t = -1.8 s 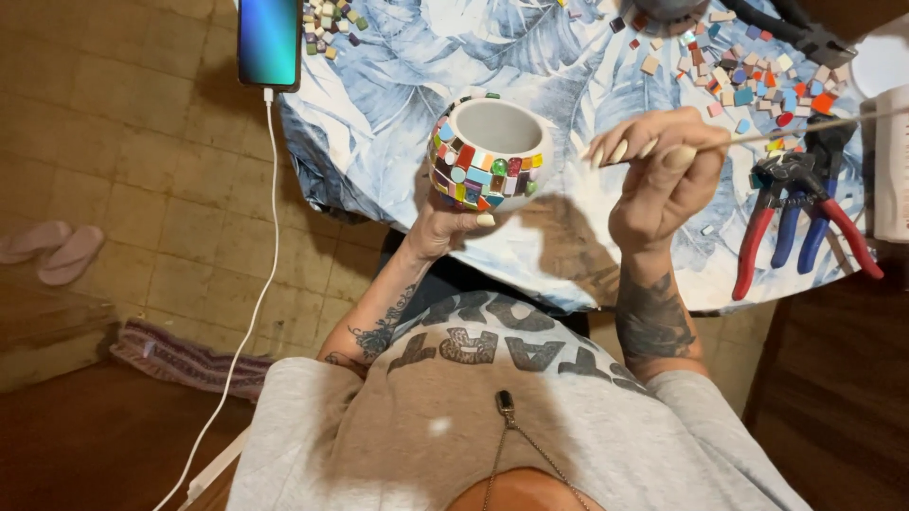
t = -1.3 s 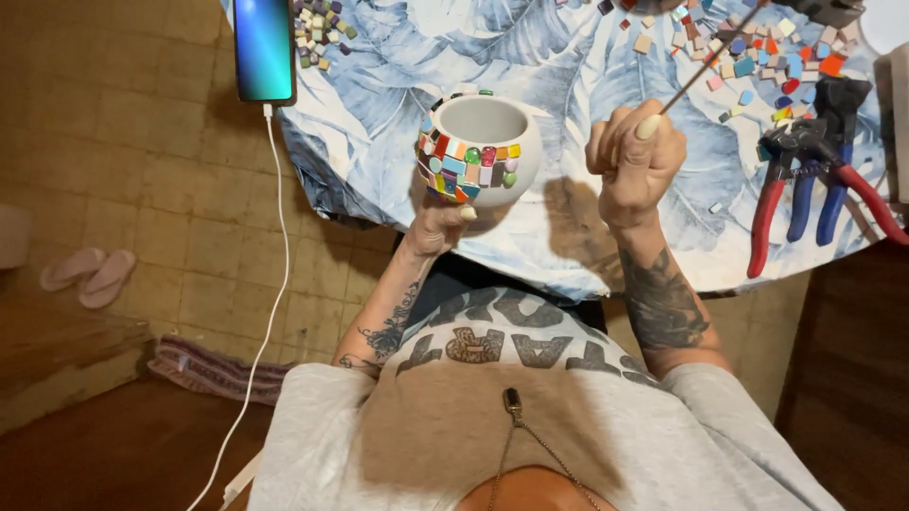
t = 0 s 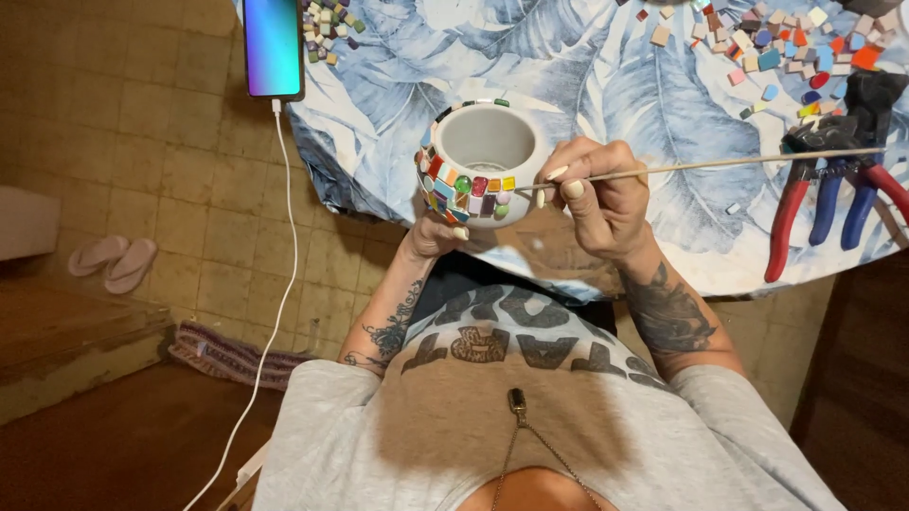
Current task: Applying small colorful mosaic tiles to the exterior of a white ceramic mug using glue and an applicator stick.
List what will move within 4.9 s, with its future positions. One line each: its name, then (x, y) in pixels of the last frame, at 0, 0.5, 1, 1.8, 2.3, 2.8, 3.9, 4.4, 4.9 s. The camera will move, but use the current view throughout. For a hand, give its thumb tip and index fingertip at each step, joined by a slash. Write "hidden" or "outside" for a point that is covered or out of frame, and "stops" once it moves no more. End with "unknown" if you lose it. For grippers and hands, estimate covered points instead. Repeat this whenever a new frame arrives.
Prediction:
white ceramic mug with mosaic tiles: (480, 162) (476, 159) (469, 137) (413, 86) (373, 84) (373, 84) (430, 62) (485, 81) (489, 155)
thin wooden applicator stick: (700, 166) (689, 172) (730, 127) (693, 198) (685, 196) (685, 192) (694, 193) (712, 206) (744, 207)
left hand: (473, 222)/(428, 161) (453, 222)/(457, 185) (482, 229)/(509, 179) (466, 133)/(341, 106) (412, 108)/(304, 126) (433, 119)/(306, 121) (498, 124)/(395, 65) (526, 151)/(488, 86) (487, 227)/(499, 141)
right hand: (569, 179)/(559, 175) (559, 175)/(550, 173) (649, 130)/(629, 135) (628, 193)/(619, 198) (624, 194)/(617, 200) (622, 191)/(614, 195) (618, 197)/(612, 201) (643, 202)/(633, 205) (611, 197)/(608, 189)

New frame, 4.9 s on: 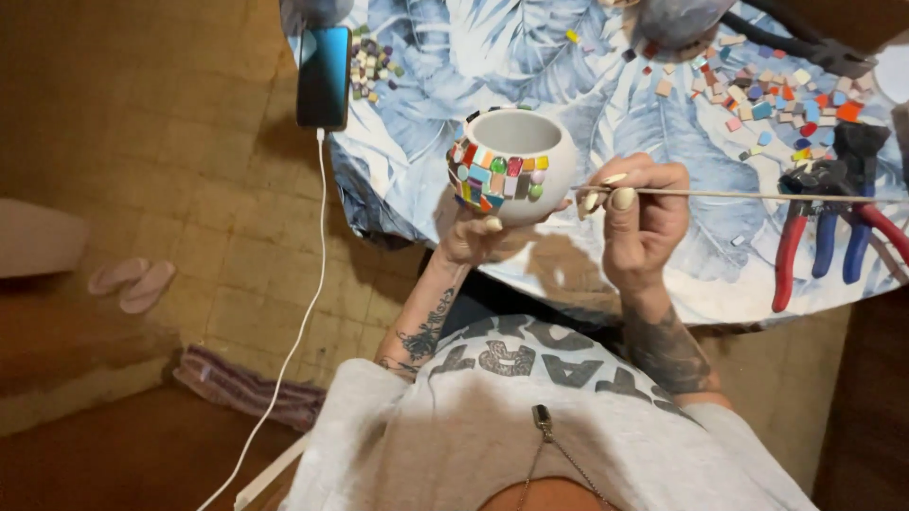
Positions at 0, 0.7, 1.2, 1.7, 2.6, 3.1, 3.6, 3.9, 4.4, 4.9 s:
white ceramic mug with mosaic tiles: (511, 165) (487, 180) (484, 183) (485, 180) (478, 157) (448, 28) outside outside outside outside
thin wooden applicator stick: (741, 194) (689, 215) (686, 216) (684, 219) (675, 162) (684, 172) (599, 45) (590, 24) (586, 31) (582, 30)
left hand: (507, 229)/(520, 154) (487, 231)/(496, 177) (438, 253)/(447, 206) (479, 244)/(487, 191) (497, 217)/(489, 160) (503, 71)/(449, 36) outside outside outside outside
right hand: (624, 188)/(621, 184) (560, 185)/(546, 182) (557, 183)/(543, 180) (553, 184)/(540, 181) (618, 216)/(613, 234) (649, 218)/(632, 241) (585, 72)/(569, 98) (580, 66)/(563, 93) (576, 68)/(562, 93) (573, 66)/(556, 89)

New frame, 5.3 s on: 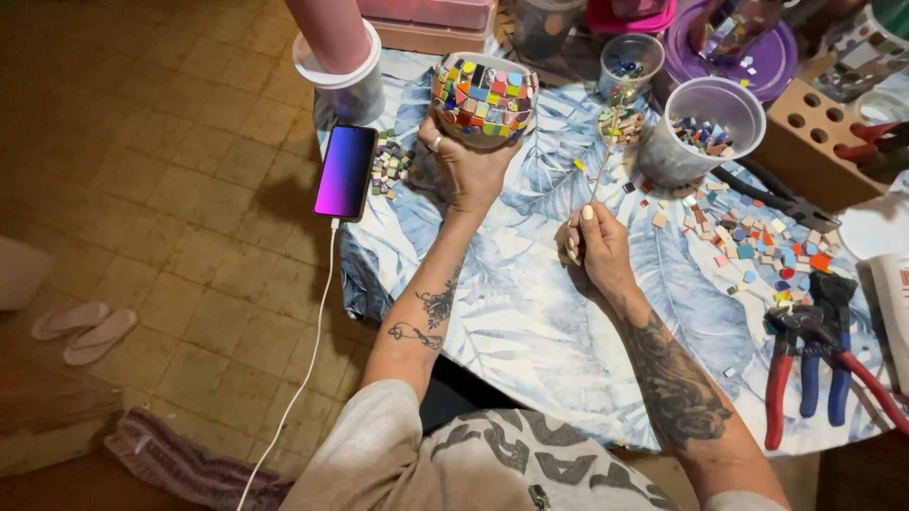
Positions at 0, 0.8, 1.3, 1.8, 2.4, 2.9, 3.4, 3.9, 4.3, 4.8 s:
white ceramic mug with mosaic tiles: (484, 99) (475, 98) (480, 99) (480, 99) (484, 100) (503, 101) (509, 107) (511, 111) (525, 121) (525, 133)
left hand: (522, 129)/(439, 106) (512, 130)/(430, 113) (517, 133)/(433, 113) (523, 131)/(438, 116) (522, 133)/(424, 113) (534, 143)/(511, 98) (502, 145)/(523, 112) (495, 158)/(517, 119) (505, 176)/(518, 133) (503, 201)/(502, 165)

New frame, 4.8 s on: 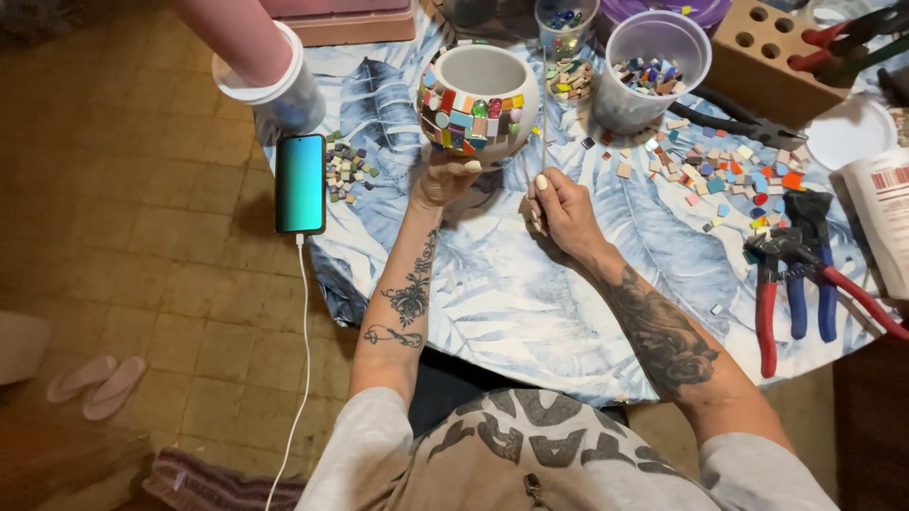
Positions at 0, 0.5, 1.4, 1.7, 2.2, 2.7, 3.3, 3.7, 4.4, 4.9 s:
white ceramic mug with mosaic tiles: (477, 102) (485, 109) (490, 123) (492, 123) (498, 129) (505, 130) (505, 123) (439, 117) (429, 116) (429, 116)
thin wooden applicator stick: (543, 136) (547, 135) (546, 132) (550, 129) (568, 124) (556, 158) stops
left hand: (470, 176)/(461, 139) (476, 173)/(477, 132) (467, 190)/(511, 133) (476, 196)/(526, 149) (490, 216)/(547, 185) (503, 239)/(562, 222) (552, 304)/(584, 303) (573, 339)/(588, 345) (578, 337)/(596, 341) (591, 339)/(613, 341)
right hand: (539, 178)/(529, 199) (540, 177)/(530, 200) (539, 176)/(530, 198) (544, 176)/(534, 197) (562, 172)/(549, 192) (569, 173)/(601, 118) (523, 163)/(535, 119) (460, 153)/(459, 119) (456, 186)/(456, 120) (764, 305)/(775, 294)

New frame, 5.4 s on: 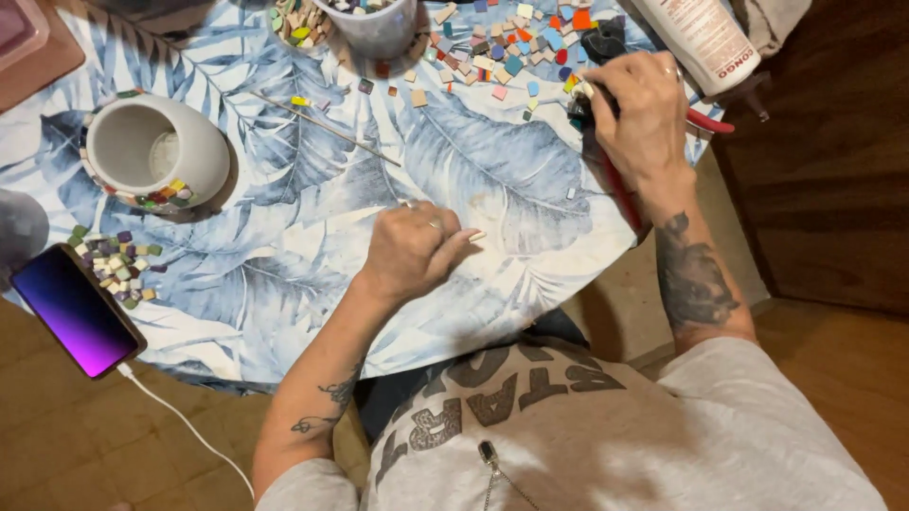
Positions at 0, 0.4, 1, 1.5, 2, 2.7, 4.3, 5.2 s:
small dark blue mosaic tile: hidden hidden (419, 200) (424, 205) (435, 195) (440, 204) hidden hidden
left hand: (475, 231)/(446, 242) (436, 224)/(459, 198) (441, 222)/(414, 177) (439, 210)/(429, 193) (440, 209)/(432, 196) (450, 216)/(438, 193) (548, 144)/(571, 91) (517, 105)/(441, 60)
right hand: (593, 88)/(588, 72) (558, 84)/(575, 67) (425, 193)/(430, 185) (430, 200)/(449, 188) (451, 185)/(462, 178) (453, 192)/(462, 175) unknown

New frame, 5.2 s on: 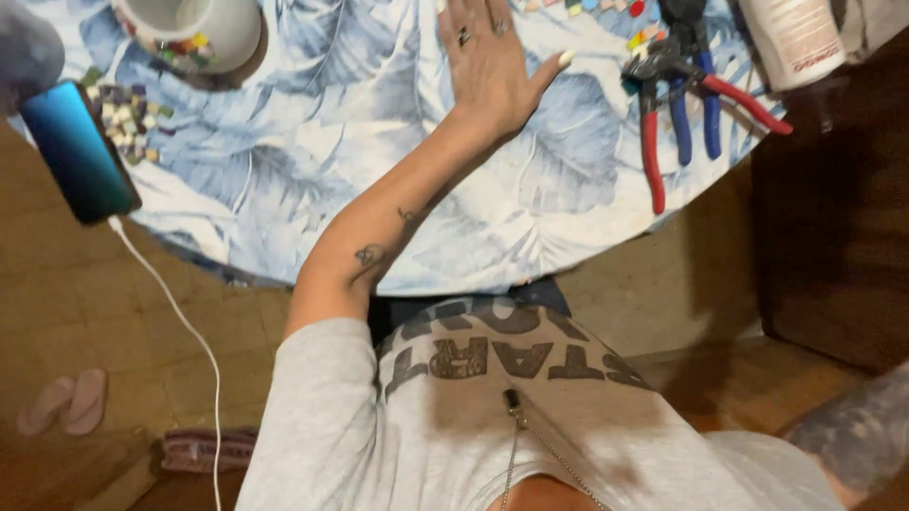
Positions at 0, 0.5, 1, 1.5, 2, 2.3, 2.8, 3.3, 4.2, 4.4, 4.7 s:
worn square sandpaper sheet: hidden (533, 174) (421, 172) stops
left hand: (567, 53)/outside (278, 160)/(199, 122) (369, 253)/(356, 219) (414, 243)/(405, 220) (402, 242)/(401, 226) (409, 241)/(387, 216) (398, 240)/(385, 225) (402, 257)/(389, 235) (443, 317)/(432, 253) stops

